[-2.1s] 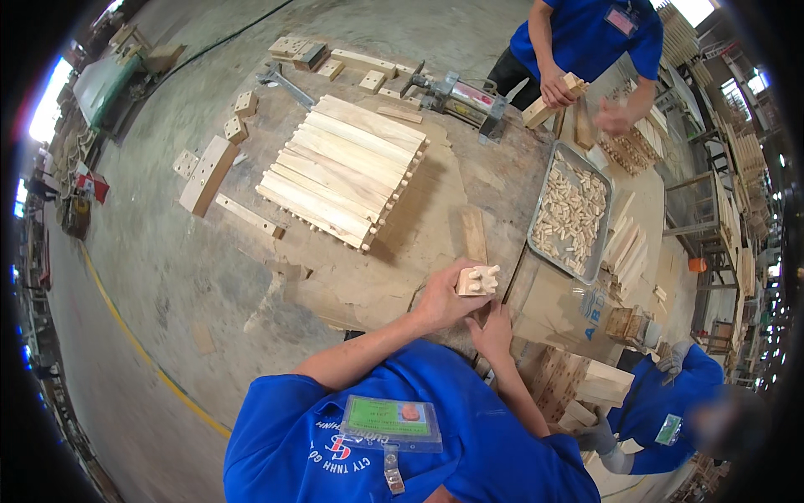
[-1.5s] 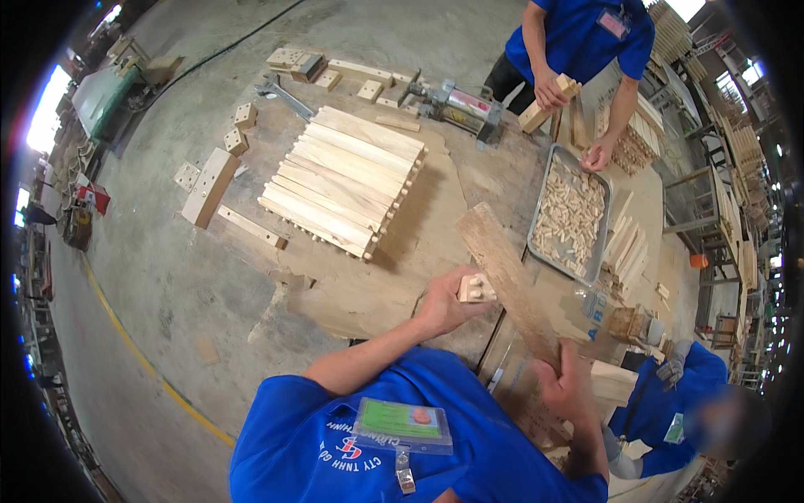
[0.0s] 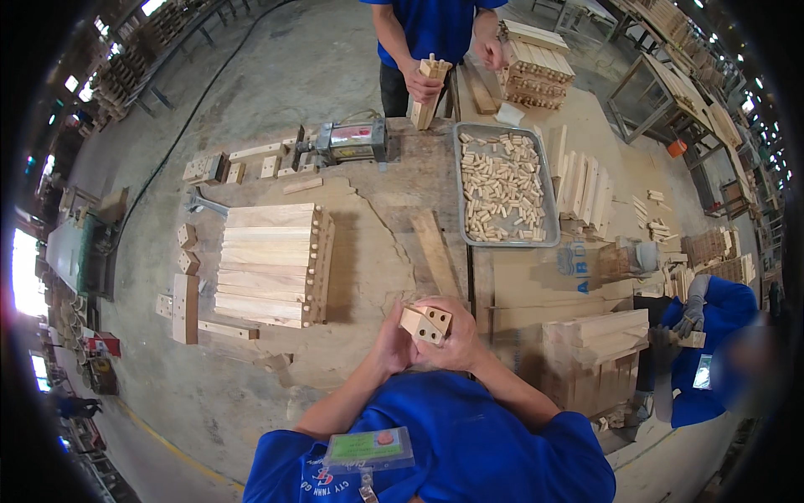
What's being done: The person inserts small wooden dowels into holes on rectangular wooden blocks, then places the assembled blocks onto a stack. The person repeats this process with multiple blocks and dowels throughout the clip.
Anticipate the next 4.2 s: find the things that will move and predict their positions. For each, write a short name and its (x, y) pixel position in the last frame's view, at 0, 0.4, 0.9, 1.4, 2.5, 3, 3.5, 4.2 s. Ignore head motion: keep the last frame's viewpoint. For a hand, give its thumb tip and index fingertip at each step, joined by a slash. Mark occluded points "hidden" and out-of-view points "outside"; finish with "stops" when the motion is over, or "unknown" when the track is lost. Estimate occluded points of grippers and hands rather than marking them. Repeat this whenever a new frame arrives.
pair of drilled wooden blocks: (426, 324) (397, 309) (405, 316) (408, 317) (413, 319) (431, 311) (439, 312) (440, 303)
handful of small wooden dowels: hidden hidden hidden hidden (506, 227) (455, 291) (440, 301) (441, 295)
left hand: (403, 306)/(431, 318) (415, 325)/(390, 288) (427, 319)/(415, 295) (430, 322)/(415, 295) (432, 323)/(418, 297) (445, 319)/(432, 292) (445, 317)/(436, 292) (453, 308)/(441, 284)
right hand: (416, 342)/(421, 304) (405, 328)/(402, 289) (482, 220)/(477, 207) (508, 207)/(504, 198) (495, 211)/(494, 210) (452, 292)/(450, 285) (445, 306)/(452, 301) (449, 294)/(456, 290)

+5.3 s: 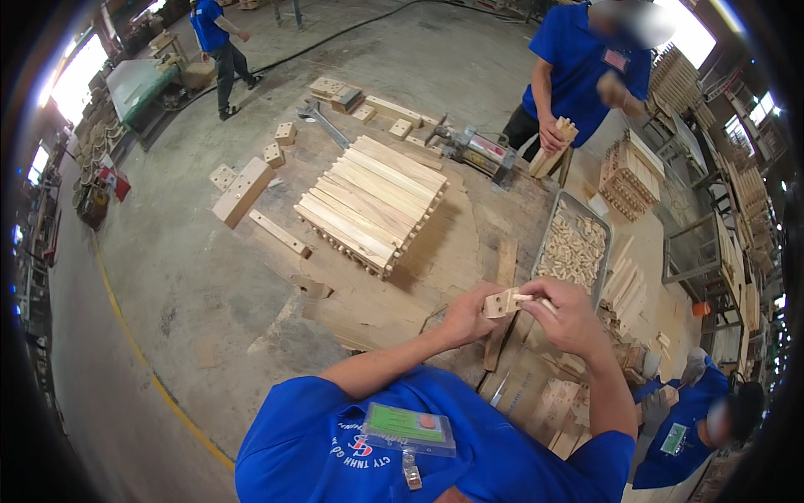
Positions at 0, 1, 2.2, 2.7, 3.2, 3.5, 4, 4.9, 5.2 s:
handful of small wooden dowels: (526, 299) hidden (520, 303) (515, 299) (509, 299) (512, 299) (503, 294) stops
right hand: (527, 303)/(524, 292) (513, 310)/(515, 308) (523, 310)/(522, 301) (516, 306)/(523, 304) (511, 309)/(520, 308) (513, 308)/(522, 305) (527, 331)/(530, 325) (523, 326)/(526, 317) (500, 329)/(501, 319)

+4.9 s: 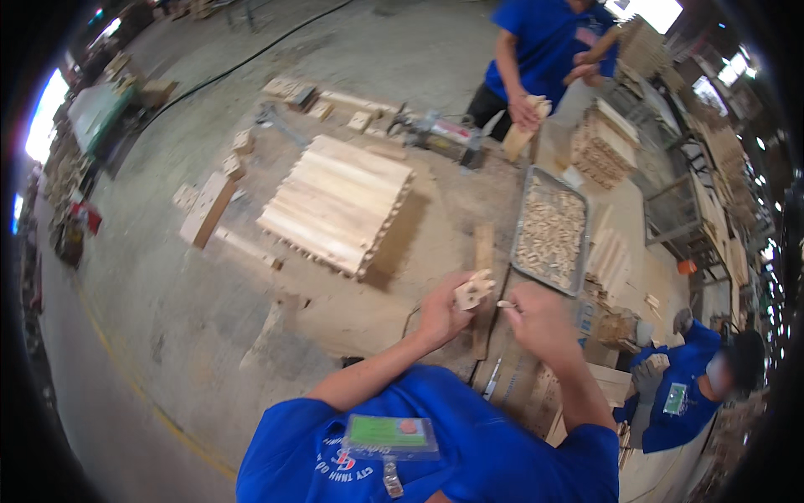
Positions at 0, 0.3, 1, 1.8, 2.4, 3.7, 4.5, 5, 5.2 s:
long wooden striking stick: (484, 262) (484, 262) (484, 262) (484, 262) (484, 262) (515, 254) (589, 288) (515, 295) (583, 262)
pair of drilled wooden blocks: (472, 292) (469, 291) (474, 296) (479, 300) (479, 300) (473, 272) (474, 292) stops
left hand: (484, 299)/(474, 275) (479, 299)/(474, 275) (484, 302)/(479, 276) (490, 307)/(483, 278) (487, 307)/(482, 280) (484, 289)/(479, 259) (488, 300)/(483, 276) stops
right hand: (509, 312)/(511, 303) (486, 316)/(485, 306) (498, 313)/(495, 301) (488, 310)/(492, 306) (483, 313)/(489, 307) (507, 313)/(518, 299) (537, 373)/(553, 355) (538, 371)/(548, 354) (558, 365)/(566, 349)

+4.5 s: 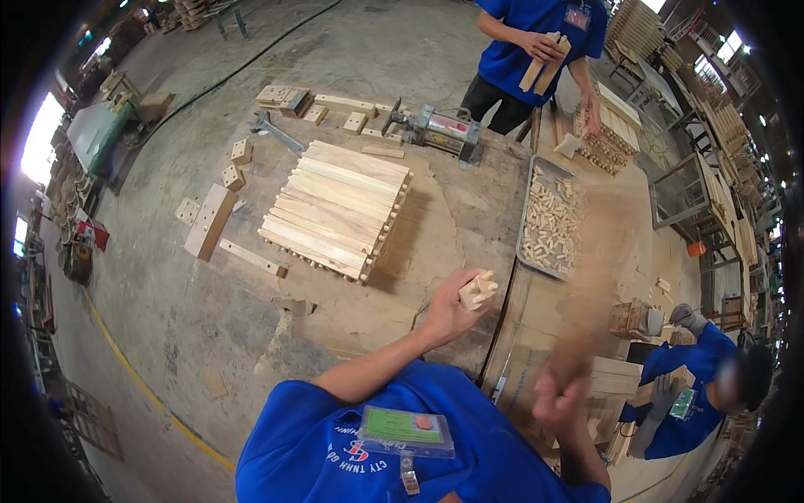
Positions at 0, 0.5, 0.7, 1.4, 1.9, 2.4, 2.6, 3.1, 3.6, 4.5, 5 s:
long wooden striking stick: (593, 283) (518, 294) (586, 257) (498, 303) (517, 231) (429, 251) (465, 225) (433, 252) (439, 242) (674, 315) (576, 277)
pair of drilled wooden blocks: (476, 292) (475, 293) (475, 294) (472, 299) (482, 294) (478, 300) (481, 289) (491, 300) (491, 300) (476, 288) (480, 289)
right hand: (543, 372)/(559, 353) (544, 370)/(554, 352) (563, 365)/(571, 347) (528, 380)/(543, 359) (506, 311)/(520, 293) (487, 303)/(491, 277) (492, 303)/(498, 281) (497, 305)/(501, 281) (493, 303)/(499, 278) (560, 359)/(565, 338) (540, 363)/(553, 351)

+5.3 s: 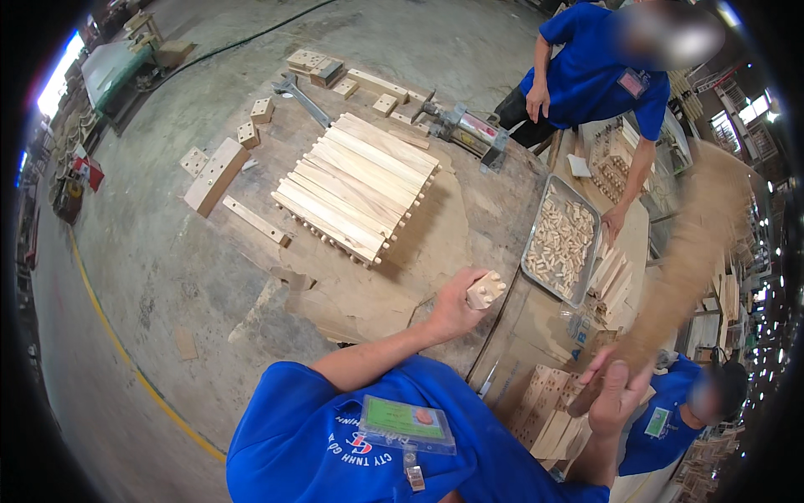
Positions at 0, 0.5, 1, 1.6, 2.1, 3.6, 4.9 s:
long wooden striking stick: (678, 277) (599, 299) (528, 293) (503, 284) stops
pair of drilled wooden blocks: (484, 292) (486, 292) (466, 261) (477, 270) (487, 284) (438, 242) (412, 163)
handful of small wooden dowels: (492, 287) (496, 288) (449, 195) (442, 200) (452, 233) (434, 200) hidden
left hand: (494, 302)/(492, 275) (494, 302)/(490, 278) (473, 235)/(471, 231) (467, 223)/(473, 227) (466, 237)/(474, 248) (450, 253)/(453, 253) (398, 207)/(375, 190)
right hand: (610, 363)/(604, 352) (544, 370)/(555, 355) (506, 330)/(518, 324) (509, 305)/(496, 296) (519, 321)/(505, 300) (436, 295)/(469, 263) (449, 302)/(461, 283)

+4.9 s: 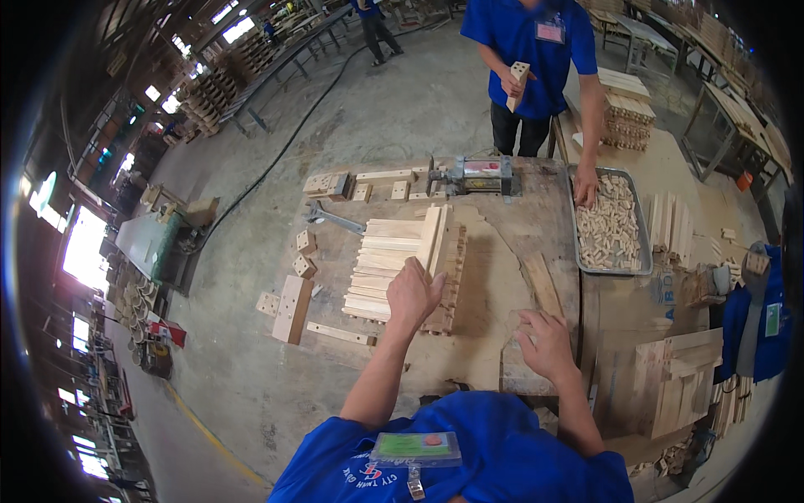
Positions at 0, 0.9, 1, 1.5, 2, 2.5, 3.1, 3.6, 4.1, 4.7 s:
pair of drilled wooden blocks: (431, 243) (445, 250) stops
pair of drilled wooden blocks: hidden hidden hidden hidden hidden (670, 217) (669, 213) (676, 214) (572, 249) (532, 297)
left hand: (443, 278)/(419, 273) (451, 281)/(418, 256) (450, 281)/(418, 252) (447, 283)/(418, 252) (442, 290)/(411, 256) (429, 292)/(402, 272) (458, 279)/(444, 263) (513, 264)/(500, 248) (592, 234)/(572, 218) (542, 295)/(537, 273)
right hand: (519, 335)/(522, 314) (550, 350)/(551, 334) (550, 351)/(551, 335) (551, 360)/(551, 346) (578, 303)/(581, 290) (667, 237)/(685, 235) (668, 237)/(682, 236) (673, 231)/(670, 229) (561, 306)/(585, 287) (534, 339)/(536, 311)

